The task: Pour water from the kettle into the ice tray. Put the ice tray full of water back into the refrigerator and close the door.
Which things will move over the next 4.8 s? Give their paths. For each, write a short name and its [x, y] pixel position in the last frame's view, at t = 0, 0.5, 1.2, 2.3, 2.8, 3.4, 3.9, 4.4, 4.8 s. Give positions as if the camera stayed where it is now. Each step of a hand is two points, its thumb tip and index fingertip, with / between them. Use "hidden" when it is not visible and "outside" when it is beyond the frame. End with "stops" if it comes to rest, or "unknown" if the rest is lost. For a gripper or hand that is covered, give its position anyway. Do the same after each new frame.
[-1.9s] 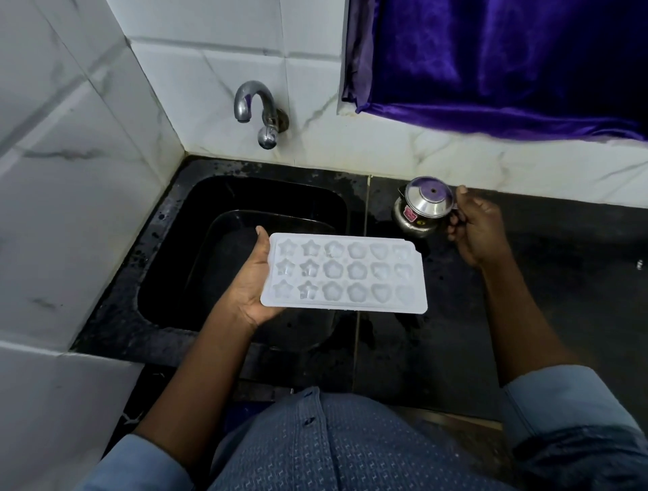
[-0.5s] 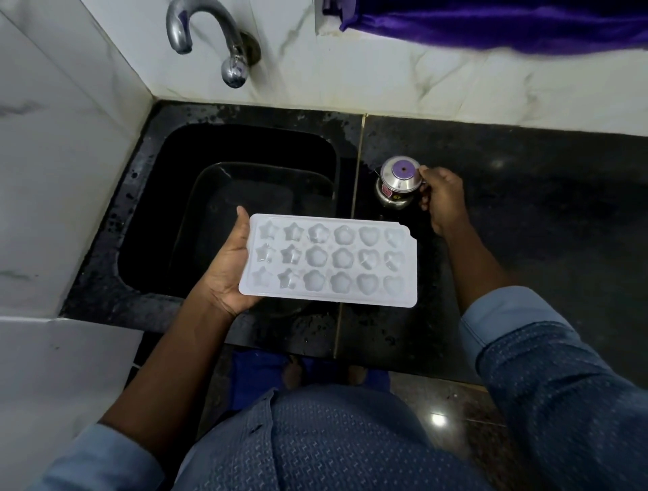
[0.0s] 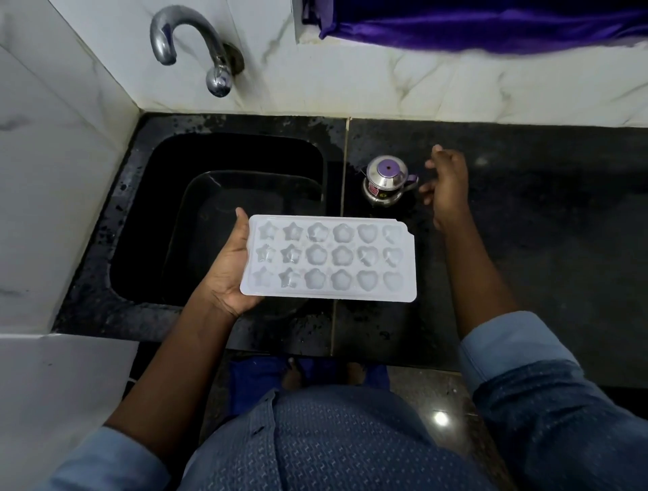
white plastic ice tray: [330, 257] [330, 259] [318, 268] [182, 376] outside outside outside outside outside
left hand: [244, 210]/[301, 227] [238, 212]/[300, 229] [220, 233]/[288, 241] [48, 421]/[132, 374] outside outside outside outside unknown
right hand: [435, 149]/[431, 161] [409, 179]/[379, 184] [369, 219]/[356, 230] [179, 300]/[193, 309] [80, 438]/[112, 429] outside outside outside outside

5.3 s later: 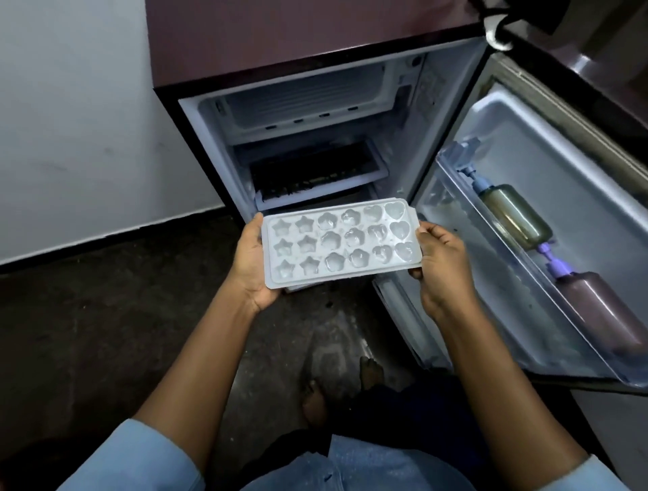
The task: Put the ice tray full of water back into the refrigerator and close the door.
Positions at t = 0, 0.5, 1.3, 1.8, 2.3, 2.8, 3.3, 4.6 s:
white plastic ice tray: [342, 242] [346, 187] [325, 136] [312, 102] [310, 103] [311, 101] [306, 97] [305, 83]
left hand: [263, 214]/[302, 219] [276, 192]/[289, 192] [265, 129]/[276, 134] [266, 92]/[278, 103] [267, 81]/[269, 86] [311, 126]/[296, 89] [316, 140]/[302, 95] [318, 134]/[295, 82]
right hand: [418, 231]/[407, 228] [406, 168]/[399, 162] [382, 123]/[368, 119] [362, 95]/[355, 88] [360, 92]/[356, 96] [327, 131]/[328, 99] [316, 133]/[315, 95] [312, 118]/[316, 82]

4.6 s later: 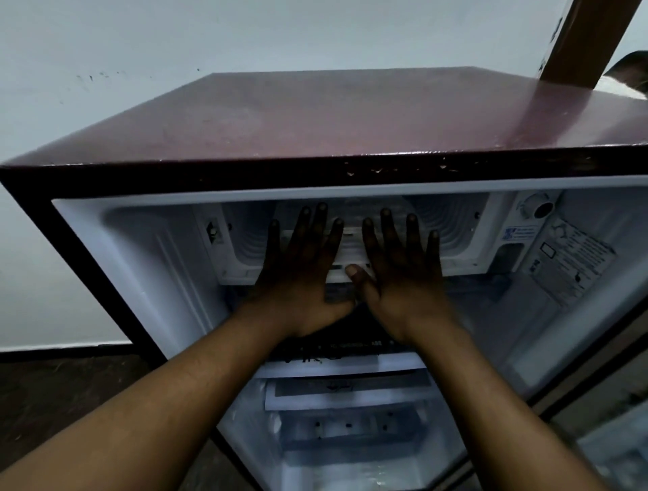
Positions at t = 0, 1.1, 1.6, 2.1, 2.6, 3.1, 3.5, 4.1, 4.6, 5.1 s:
maroon refrigerator door: [602, 430] [602, 430] [602, 430] [602, 430] outside outside outside outside [547, 465] [490, 393]
left hand: [361, 292]/[337, 215] outside/[422, 346] unknown
right hand: [353, 266]/[369, 219] outside/[502, 364] unknown

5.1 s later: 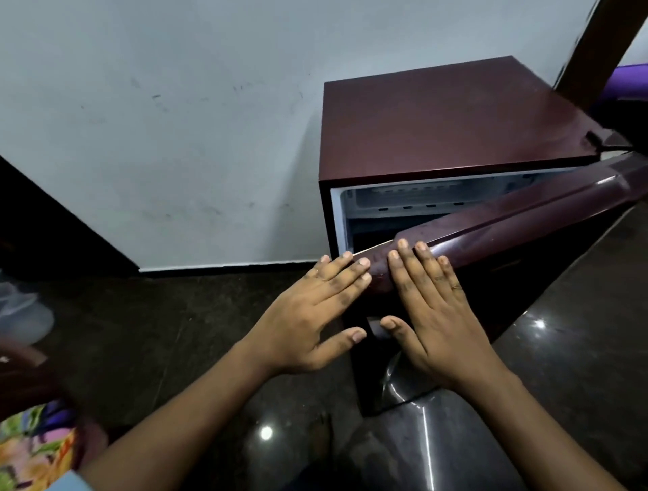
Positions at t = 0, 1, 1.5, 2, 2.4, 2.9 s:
maroon refrigerator door: [486, 263] [446, 241] [449, 236] [446, 233] [462, 249] [454, 249]
left hand: [360, 323]/[363, 270] [345, 165]/[372, 155] stops
right hand: [385, 310]/[397, 254] [338, 237]/[364, 204] [336, 220]/[361, 194] [352, 224]/[376, 207] [376, 257]/[351, 272] [373, 258]/[341, 267]

